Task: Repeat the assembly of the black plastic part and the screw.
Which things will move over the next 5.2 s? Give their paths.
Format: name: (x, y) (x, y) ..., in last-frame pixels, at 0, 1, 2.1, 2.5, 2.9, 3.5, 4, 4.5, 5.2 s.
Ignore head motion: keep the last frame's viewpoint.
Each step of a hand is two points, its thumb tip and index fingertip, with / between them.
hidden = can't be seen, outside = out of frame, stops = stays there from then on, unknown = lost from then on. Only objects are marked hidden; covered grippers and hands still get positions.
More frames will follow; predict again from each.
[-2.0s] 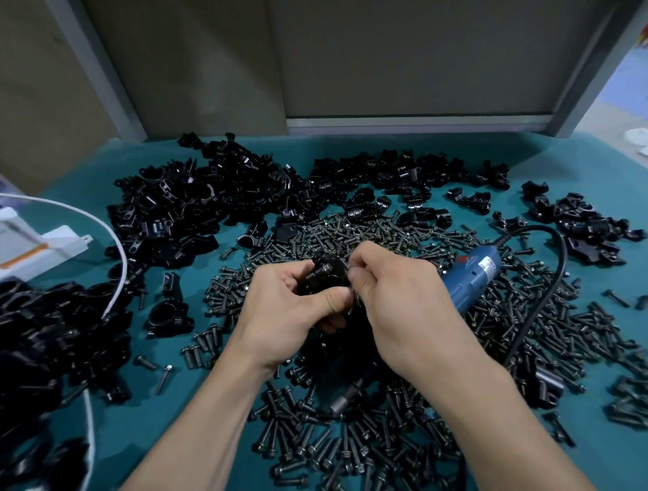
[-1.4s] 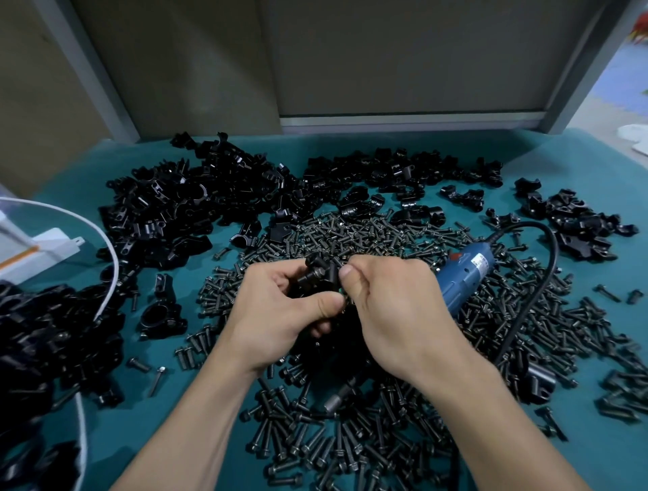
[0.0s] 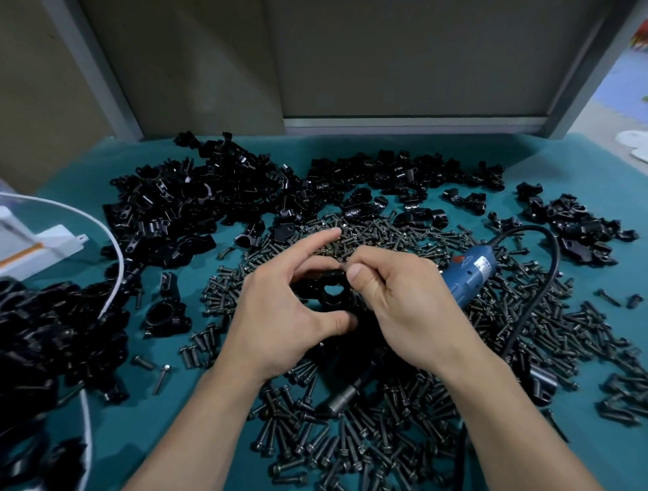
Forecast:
black plastic clamp with screws: (326, 290) (311, 281) (273, 260) (288, 270) (265, 259) (283, 266) (324, 297) stops
blue electric screwdriver: (456, 286) (456, 286) (424, 309) (440, 307) (431, 235) (449, 225) (476, 235) (464, 239) (464, 236)
left hand: (358, 326)/(343, 229) (343, 289)/(326, 225) (291, 248)/(293, 261) (316, 259)/(301, 273) (289, 249)/(281, 259) (312, 258)/(306, 269) (355, 310)/(342, 299) (364, 305)/(351, 298) (361, 306)/(348, 302)
right hand: (348, 265)/(357, 295) (348, 284)/(338, 288) (418, 295)/(455, 310) (407, 291)/(424, 310) (412, 244)/(403, 217) (413, 219)/(434, 206) (443, 223)/(462, 208) (436, 223)/(456, 214) (438, 220)/(455, 209)

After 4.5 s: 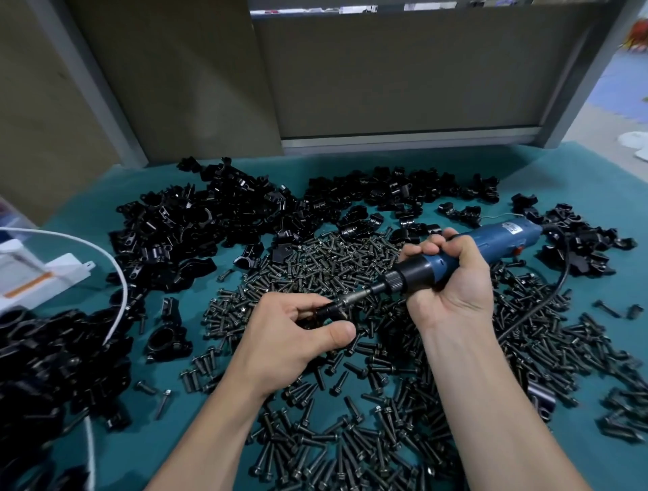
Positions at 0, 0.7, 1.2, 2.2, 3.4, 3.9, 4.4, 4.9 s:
black plastic clamp with screws: (319, 316) (316, 316) (315, 318) (310, 319) (308, 322) stops
blue electric screwdriver: (454, 257) (453, 255) (452, 255) (449, 254) (450, 244) (451, 258) (449, 258) (449, 262)
left hand: (357, 326)/(346, 319) (355, 327)/(343, 322) (355, 329)/(343, 326) (341, 329)/(334, 328) (340, 331)/(331, 326) (338, 330)/(333, 313) stops
right hand: (428, 241)/(446, 231) (429, 239)/(445, 227) (424, 241)/(444, 234) (419, 243)/(440, 234) (494, 220)/(438, 210) (514, 233)/(452, 231) (508, 233)/(450, 232) (509, 240)/(454, 236)

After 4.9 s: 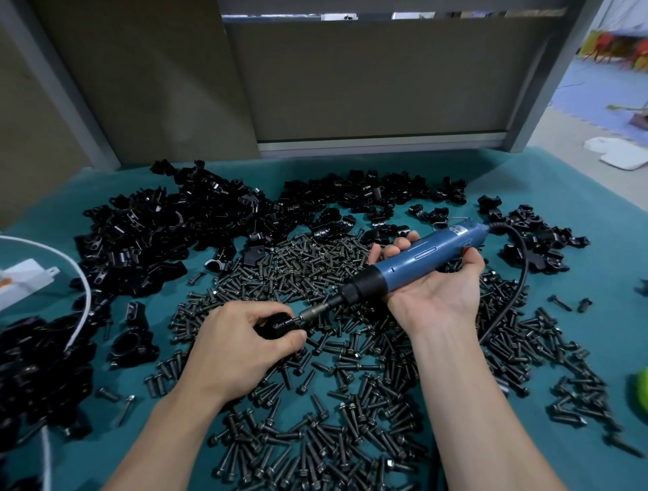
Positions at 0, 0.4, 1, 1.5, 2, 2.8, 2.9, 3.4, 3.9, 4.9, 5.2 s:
blue electric screwdriver: (411, 262) (410, 262) (411, 261) (415, 248) (414, 247) (418, 250) (419, 248) (415, 258) (408, 261) (399, 265) (399, 264)
left hand: (304, 333)/(302, 317) (306, 332)/(303, 322) (303, 331)/(298, 322) (300, 331)/(300, 316) (299, 331)/(297, 322) (300, 332)/(298, 322) (299, 331)/(297, 321) (304, 330)/(300, 324) (308, 336)/(305, 334) (308, 338)/(302, 338) (307, 338)/(298, 341)
right hand: (469, 240)/(418, 237) (467, 233)/(416, 233) (425, 218)/(416, 231) (482, 219)/(413, 210) (464, 217)/(410, 220) (451, 230)/(406, 224) (437, 223)/(408, 219) (399, 233)/(414, 230) (398, 239)/(415, 235) (391, 242)/(407, 237) (390, 243)/(407, 236)

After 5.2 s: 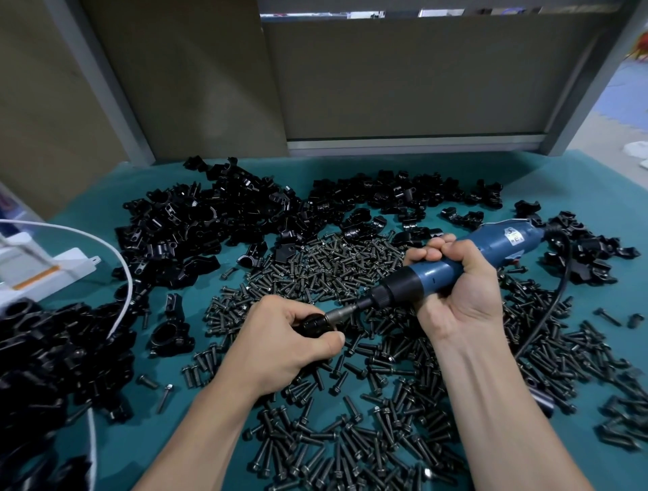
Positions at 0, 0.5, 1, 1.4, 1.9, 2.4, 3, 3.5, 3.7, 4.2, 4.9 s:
black plastic clamp with screws: (313, 325) (313, 326) (314, 319) (295, 300) (293, 286) (328, 280) (325, 294) (326, 289) (321, 300) (156, 305) hidden
blue electric screwdriver: (447, 268) (446, 267) (459, 270) (437, 266) (388, 279) (405, 271) stops
left hand: (344, 338)/(332, 341) (343, 339)/(326, 346) (345, 339)/(328, 353) (282, 262)/(290, 305) (326, 294)/(309, 253) (334, 303)/(320, 245) (298, 271)/(310, 271) (328, 287)/(324, 267) (303, 263)/(315, 272) (104, 285)/(145, 280) outside
right hand: (429, 246)/(448, 240) (429, 245)/(447, 237) (454, 244)/(458, 232) (435, 251)/(444, 245) (409, 260)/(419, 286) (344, 293)/(336, 266) (332, 290)/(315, 282) (332, 275)/(308, 291) (330, 279)/(298, 304) (152, 285)/(125, 321) outside

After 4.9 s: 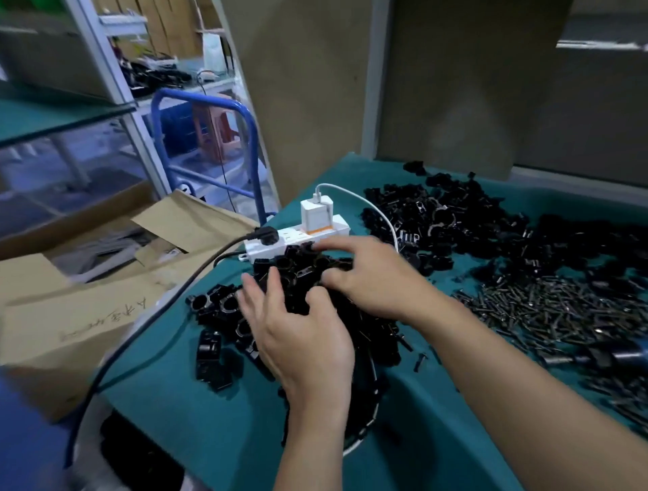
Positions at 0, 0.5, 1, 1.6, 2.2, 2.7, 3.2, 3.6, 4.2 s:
black plastic clamp body: hidden hidden (524, 242) outside outside (564, 306) (521, 287) (569, 305) (602, 315)
black plastic clamp cap: hidden hidden hidden hidden hidden hidden (620, 268) outside (637, 317)
left hand: (308, 290)/(263, 261) (525, 295)/(525, 258) (514, 289)/(503, 252) outside outside (571, 302)/(606, 315) (526, 283)/(555, 288) (600, 304)/(614, 302) (647, 325)/outside
right hand: (326, 271)/(310, 244) (495, 261)/(514, 212) (526, 247)/(515, 237) (640, 369)/outside outside outside/(647, 279) outside/(624, 266) outside (644, 326)/outside

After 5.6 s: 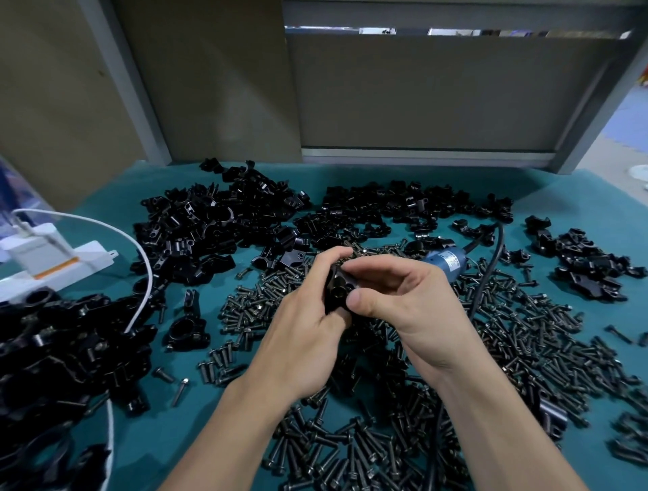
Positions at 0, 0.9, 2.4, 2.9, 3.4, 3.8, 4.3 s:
black plastic clamp body: (333, 289) (333, 291) (276, 285) (304, 293) (306, 300) (313, 298) (308, 294)
black plastic clamp cap: (344, 285) (339, 289) (277, 276) (307, 288) (312, 294) (316, 292) (313, 289)
metal screw: hidden hidden hidden (347, 300) (338, 294) (327, 294) (322, 295)
left hand: (347, 307)/(360, 246) (334, 274)/(348, 278) (269, 255)/(283, 272) (302, 266)/(316, 276) (298, 275)/(327, 286) (316, 271)/(336, 291) (294, 262)/(331, 277)
right hand: (343, 301)/(344, 265) (328, 304)/(329, 274) (364, 305)/(354, 312) (342, 284)/(349, 298) (346, 285)/(346, 279) (326, 295)/(327, 296) (321, 304)/(324, 304)

